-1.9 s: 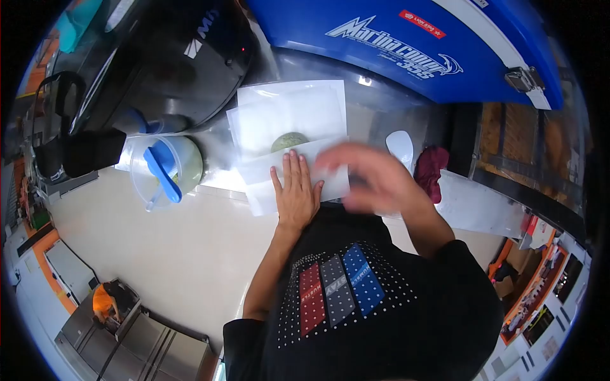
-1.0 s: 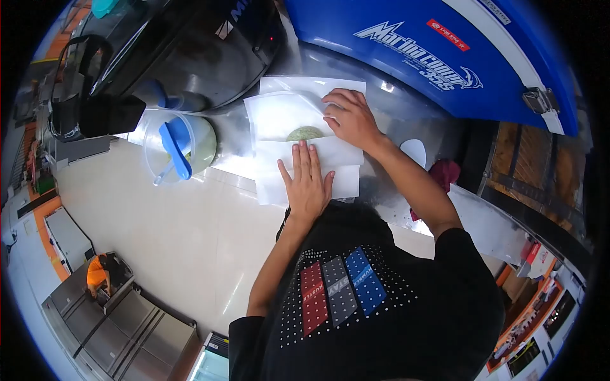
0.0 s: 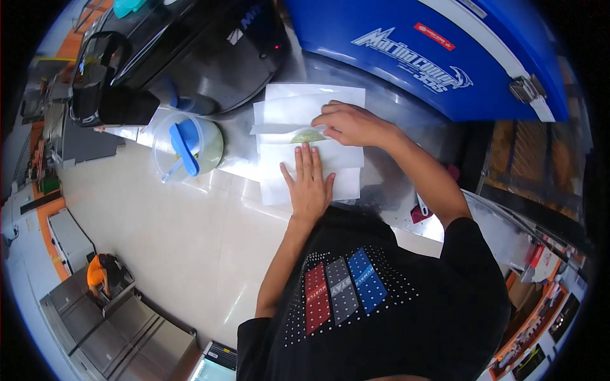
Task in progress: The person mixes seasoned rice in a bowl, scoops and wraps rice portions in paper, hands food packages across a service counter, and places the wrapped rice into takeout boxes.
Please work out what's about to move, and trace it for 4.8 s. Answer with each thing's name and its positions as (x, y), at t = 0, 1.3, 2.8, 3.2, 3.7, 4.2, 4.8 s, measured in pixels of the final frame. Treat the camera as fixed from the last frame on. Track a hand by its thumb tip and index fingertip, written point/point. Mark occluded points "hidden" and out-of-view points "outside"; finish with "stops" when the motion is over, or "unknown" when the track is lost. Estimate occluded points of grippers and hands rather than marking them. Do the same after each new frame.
white paper wrap with green rice portion: (308, 141) (310, 155) (313, 148) (312, 150) (312, 153) (306, 139) (425, 209)
left hand: (331, 172)/(312, 146) (311, 173)/(307, 146) (293, 146)/(291, 126) (287, 148)/(288, 140) (302, 166)/(295, 146) (294, 154)/(291, 148) (396, 206)/(411, 199)
right hand: (327, 130)/(319, 124) (316, 173)/(320, 146) (340, 150)/(342, 135) (338, 162)/(336, 159) (332, 171)/(333, 163) (322, 147)/(322, 136) (438, 226)/(439, 206)

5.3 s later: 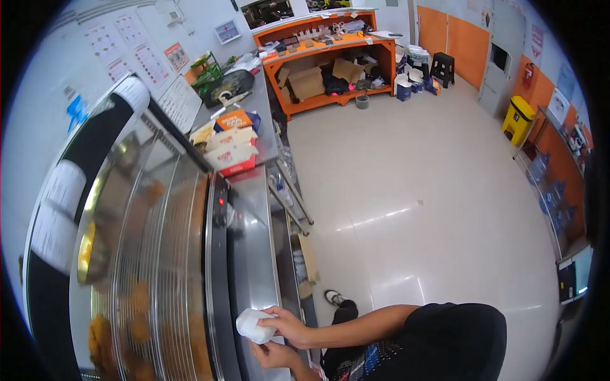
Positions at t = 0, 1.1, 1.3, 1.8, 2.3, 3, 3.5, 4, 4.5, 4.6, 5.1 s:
white paper wrap with green rice portion: (255, 326) (245, 115) (247, 116) (234, 143) (241, 146) (227, 117) (230, 101) (241, 127) hidden hidden hidden
orange and navy takeout box: (235, 121) (235, 121) (235, 121) (235, 121) (235, 121) (235, 121) (235, 121) (243, 132) (227, 117) (227, 117) hidden
cream takeout box: (232, 139) (232, 139) (232, 139) (232, 136) (229, 137) (232, 132) (233, 128) (230, 126) (227, 133) (227, 133) hidden
left hand: (261, 335)/(249, 333) (249, 113)/(244, 119) (252, 113)/(247, 122) (240, 131)/(230, 127) (242, 130)/(233, 126) (241, 133)/(231, 131) (244, 129)/(233, 128) (243, 127)/(232, 127) (267, 170)/(263, 172) (287, 201)/(283, 203) outside
right hand: (259, 318)/(258, 313) (246, 110)/(243, 114) (247, 112)/(242, 115) (231, 142)/(227, 140) (235, 144)/(233, 144) (228, 119)/(220, 112) (230, 103)/(225, 99) (241, 128)/(238, 126) (248, 106)/(251, 109) (257, 150)/(263, 150) (276, 352)/(279, 348)

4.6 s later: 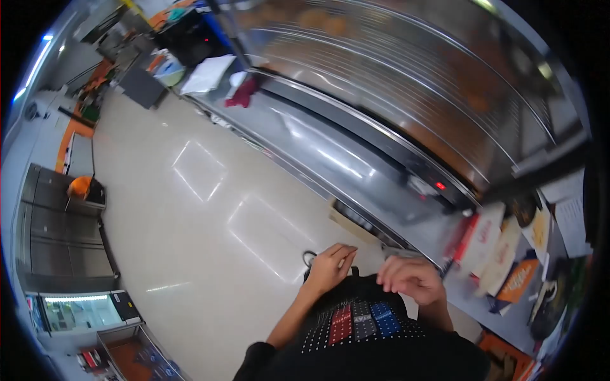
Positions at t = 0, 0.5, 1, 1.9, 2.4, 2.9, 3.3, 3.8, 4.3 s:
white rice paddle: hidden hidden hidden (155, 55) (169, 62) stops
left hand: (354, 254)/(357, 249) (210, 140)/(213, 140) (154, 76)/(153, 74) (147, 66)/(152, 61) (163, 69)/(167, 66) stops
right hand: (401, 280)/(397, 287) (235, 130)/(237, 134) (161, 65)/(164, 64) (167, 69)/(171, 63) (165, 68)/(171, 62) (165, 68)/(169, 64) (160, 77)/(162, 78) (162, 72)/(164, 74) (164, 74)/(169, 68)

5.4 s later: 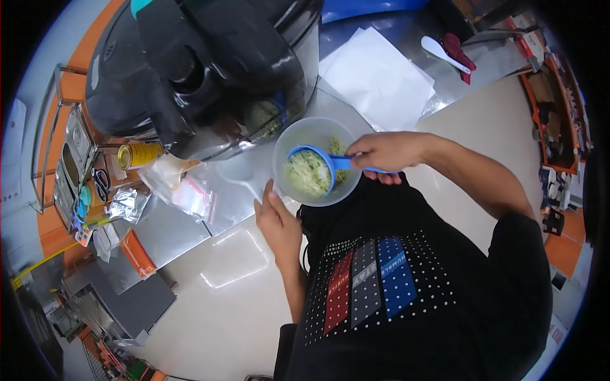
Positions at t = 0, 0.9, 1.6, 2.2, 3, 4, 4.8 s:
blue plastic scoop: (312, 171) (305, 187) (257, 204) (275, 171) (277, 166) (310, 161) (309, 147)
white rice paddle: (238, 174) (315, 128) (316, 155) (324, 165) (319, 162) (315, 150) (325, 155)
left hand: (274, 193)/(277, 185) (330, 221)/(323, 206) (271, 221)/(269, 222) (286, 184)/(276, 176) (293, 178)/(290, 173) (324, 188)/(320, 179) (320, 178)/(318, 176)
right hand: (356, 162)/(357, 168) (346, 220)/(337, 203) (335, 143)/(331, 136) (357, 165)/(341, 156) (333, 157)/(343, 155) (359, 177)/(342, 147) (374, 170)/(355, 141)

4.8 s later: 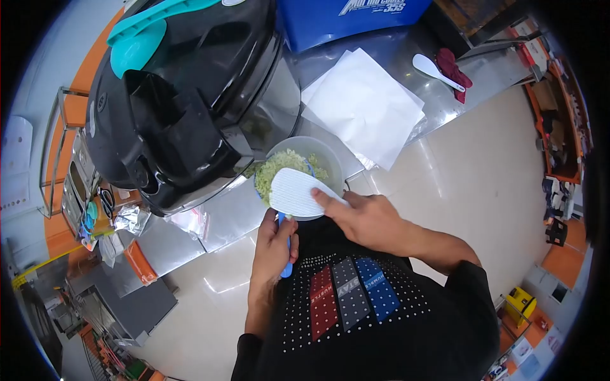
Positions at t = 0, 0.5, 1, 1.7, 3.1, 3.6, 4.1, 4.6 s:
blue plastic scoop: (282, 186) (284, 197) (274, 196) (391, 119) (367, 106) (312, 194) (291, 173) (291, 173)
white rice paddle: (297, 192) (291, 192) (302, 161) (312, 175) stops
left hand: (291, 215)/(291, 211) (295, 217)/(294, 216) (294, 227)/(293, 225) (390, 148)/(384, 145) (396, 155)/(386, 130) (386, 157)/(371, 137) (375, 151)/(374, 138) (341, 127)/(341, 134)
right hand: (339, 210)/(320, 184) (338, 203)/(317, 179) (343, 181)/(328, 159) (414, 90)/(385, 94) (372, 112)/(363, 94) (333, 185)/(304, 186) (412, 134)/(405, 117) (393, 88)/(391, 90)

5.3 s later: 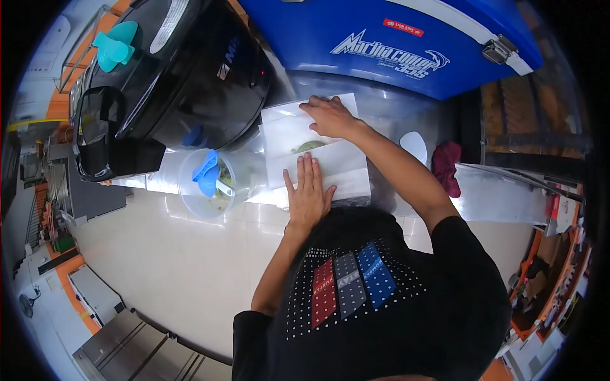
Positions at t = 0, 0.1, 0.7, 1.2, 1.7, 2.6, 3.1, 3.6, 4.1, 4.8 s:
white paper wrap with green rice portion: (311, 151) (312, 151) (312, 161) (313, 161) (319, 164) (317, 158) (315, 153) (316, 152) (321, 143) (492, 200)
left hand: (333, 184)/(313, 158) (333, 184)/(314, 157) (334, 185)/(318, 162) (320, 179)/(313, 159) (315, 179)/(311, 159) (294, 170)/(297, 163) (299, 154)/(297, 140) (301, 165)/(303, 148) (337, 178)/(324, 168) (506, 234)/(517, 228)
right hand: (313, 121)/(306, 106) (315, 125)/(308, 111) (327, 162)/(323, 161) (341, 166)/(334, 161) (326, 181)/(328, 154) (341, 174)/(339, 170) (338, 161)/(346, 146) (334, 179)/(337, 171) (353, 174)/(354, 162) (514, 240)/(519, 229)

